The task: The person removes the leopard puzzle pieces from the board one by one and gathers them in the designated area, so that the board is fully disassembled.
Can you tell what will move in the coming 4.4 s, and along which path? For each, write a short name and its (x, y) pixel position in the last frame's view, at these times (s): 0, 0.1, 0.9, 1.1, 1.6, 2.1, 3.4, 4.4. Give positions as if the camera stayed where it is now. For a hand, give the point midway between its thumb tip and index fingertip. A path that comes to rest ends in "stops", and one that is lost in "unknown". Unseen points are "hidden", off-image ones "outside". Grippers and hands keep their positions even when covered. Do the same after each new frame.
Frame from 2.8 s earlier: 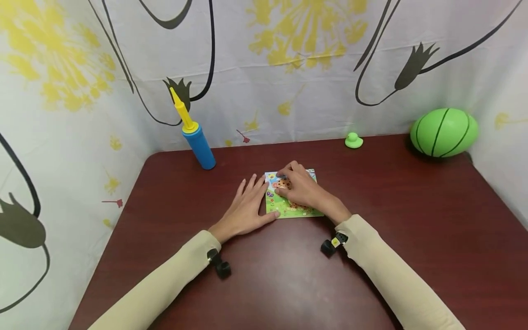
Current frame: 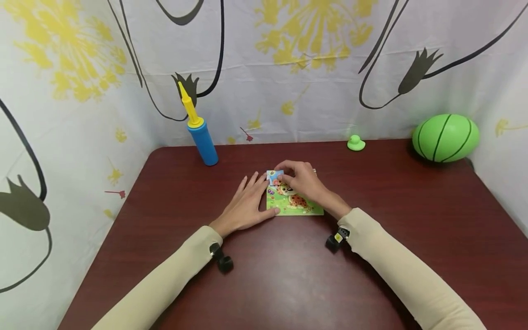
blue corner puzzle piece with leopard ear: (276, 178) (276, 177) (300, 170) (309, 169) (321, 172) (334, 174) stops
right hand: (281, 174) (281, 174) (305, 166) (315, 165) (328, 168) (341, 170) stops

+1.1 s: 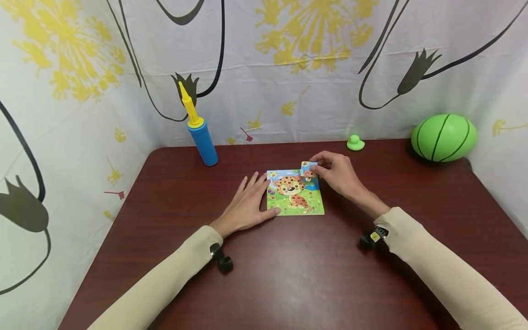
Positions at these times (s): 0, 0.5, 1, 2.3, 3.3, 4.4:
blue corner puzzle piece with leopard ear: (309, 169) (322, 172) (334, 174) stops
right hand: (315, 165) (328, 168) (340, 170) (342, 173) (343, 171) (326, 164)

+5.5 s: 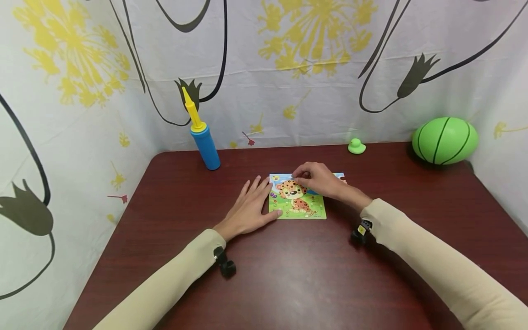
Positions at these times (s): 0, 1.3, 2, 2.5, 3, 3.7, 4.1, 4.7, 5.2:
edge puzzle piece with leopard forehead: (292, 180) (292, 180) (293, 180) (293, 180) (297, 180) (305, 179) (313, 178) (324, 175) (337, 172)
right hand: (298, 179) (295, 184) (298, 178) (298, 178) (298, 180) (309, 178) (318, 177) (329, 173) (342, 169)

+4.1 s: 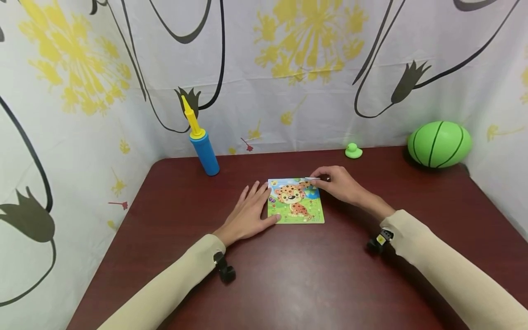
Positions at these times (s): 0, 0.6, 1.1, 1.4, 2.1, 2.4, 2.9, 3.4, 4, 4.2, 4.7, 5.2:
edge puzzle piece with leopard forehead: (310, 182) (321, 179) (333, 175) (341, 175) (351, 177) (354, 179) stops
right hand: (315, 181) (326, 177) (339, 173) (345, 172) (357, 175) (359, 175) (358, 177) (357, 177) (357, 177) (357, 177) (358, 176) (353, 176)

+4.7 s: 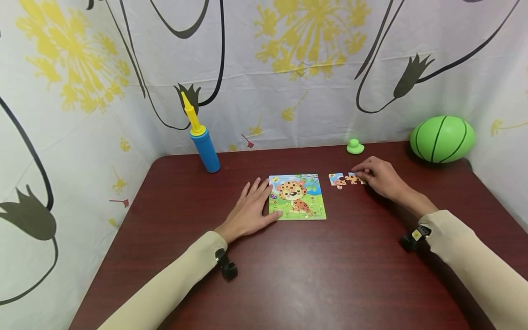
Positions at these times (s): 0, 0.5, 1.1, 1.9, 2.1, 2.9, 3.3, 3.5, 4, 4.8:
blue-green corner puzzle piece: (311, 182) (311, 182) (311, 182) (311, 182) (311, 182) (311, 181) (311, 180) (310, 180) (313, 177) (332, 173)
right hand: (359, 173) (354, 172) (337, 179) (315, 185) (312, 186) (311, 184) (312, 180) (313, 178) (319, 174) (337, 168)

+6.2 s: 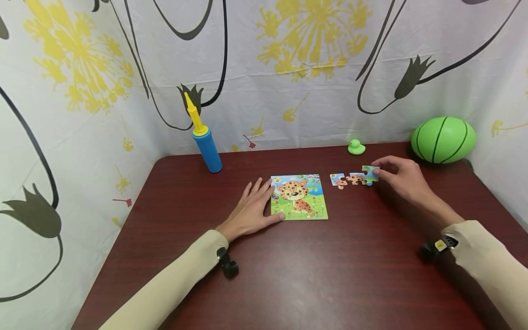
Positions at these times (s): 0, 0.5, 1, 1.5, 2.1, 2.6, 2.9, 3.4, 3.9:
blue-green corner puzzle piece: (370, 173) (379, 177) (380, 180) (379, 178) (378, 178) (378, 179) (378, 178) (377, 179) hidden
right hand: (378, 168) (386, 171) (386, 173) (385, 173) (384, 173) (383, 174) (383, 174) (381, 172) (362, 171)

